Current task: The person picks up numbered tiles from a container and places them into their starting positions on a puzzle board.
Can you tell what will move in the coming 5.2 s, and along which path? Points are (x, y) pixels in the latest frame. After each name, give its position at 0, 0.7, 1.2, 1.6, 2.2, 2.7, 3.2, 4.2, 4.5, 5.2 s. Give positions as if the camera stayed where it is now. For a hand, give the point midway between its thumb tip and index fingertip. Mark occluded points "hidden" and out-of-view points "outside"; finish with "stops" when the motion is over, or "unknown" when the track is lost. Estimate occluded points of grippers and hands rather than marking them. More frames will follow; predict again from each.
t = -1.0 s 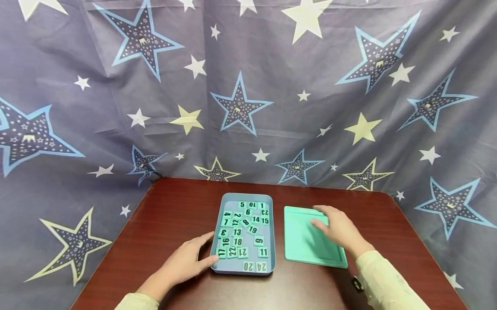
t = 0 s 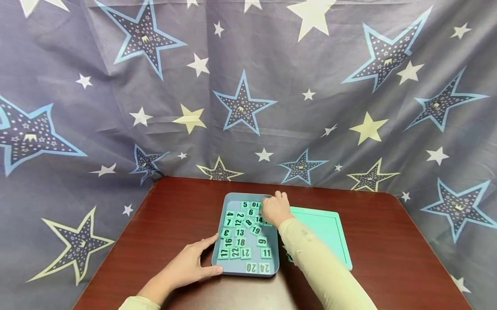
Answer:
green number 1 tile: hidden hidden (261, 204) (293, 203) (299, 213) (296, 215) stops
right hand: (256, 208) (251, 211) (253, 204) (287, 203) (291, 212) (289, 213) (287, 213) (251, 207) (234, 211) (233, 213)

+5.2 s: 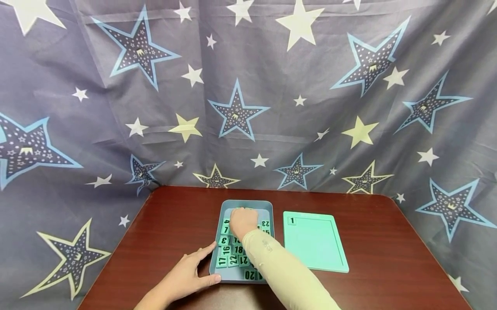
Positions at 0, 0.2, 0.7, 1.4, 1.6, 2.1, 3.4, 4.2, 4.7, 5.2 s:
green number 2 tile: hidden hidden hidden (239, 223) (239, 222) (260, 211) (300, 220) stops
right hand: (230, 219) (230, 221) (229, 223) (233, 225) (236, 224) (256, 209) (294, 217) (295, 218) (295, 218) (283, 212)

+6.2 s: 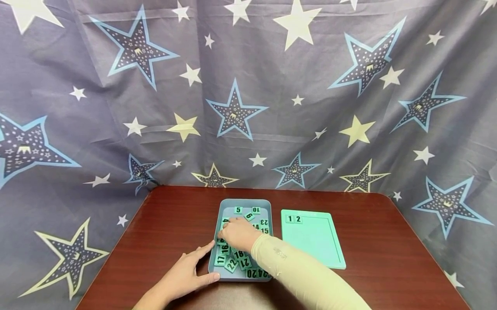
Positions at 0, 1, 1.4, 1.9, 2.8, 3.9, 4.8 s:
green number 3 tile: (221, 239) (223, 241) (225, 243) (225, 241) (311, 217) (307, 219) (307, 220)
right hand: (215, 236) (218, 243) (221, 245) (220, 240) (303, 214) (301, 218) (226, 217)

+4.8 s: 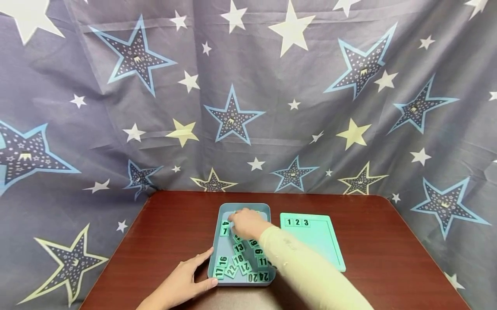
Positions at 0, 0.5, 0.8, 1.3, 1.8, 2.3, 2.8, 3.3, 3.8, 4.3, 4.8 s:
green number 4 tile: (225, 223) (225, 223) hidden hidden hidden (257, 212) (320, 218) (314, 221) stops
right hand: (225, 221) (218, 226) (222, 226) (228, 225) (230, 223) (252, 208) (312, 214) (307, 217) stops

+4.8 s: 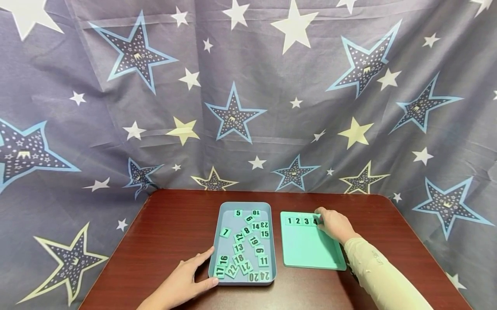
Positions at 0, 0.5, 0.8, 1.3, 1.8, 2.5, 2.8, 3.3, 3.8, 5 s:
green number 5 tile: (238, 213) (238, 213) (238, 213) (238, 213) (236, 213) (235, 215) (235, 216) (235, 218) (275, 207) (326, 221)
right hand: (310, 219) (310, 219) (307, 213) (243, 208) (228, 213) (229, 222) (230, 219) (230, 220) (269, 208) (317, 219)

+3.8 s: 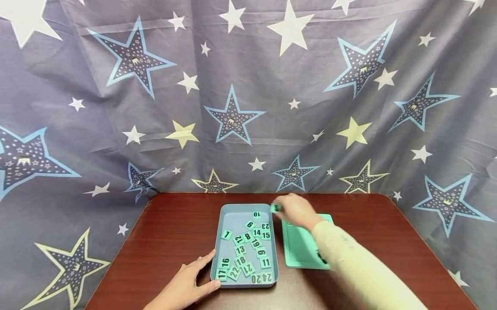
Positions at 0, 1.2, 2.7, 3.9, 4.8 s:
green number 5 tile: (275, 208) (326, 221) (325, 221) hidden (325, 223)
right hand: (270, 209) (318, 219) (317, 220) (305, 214) (251, 250)

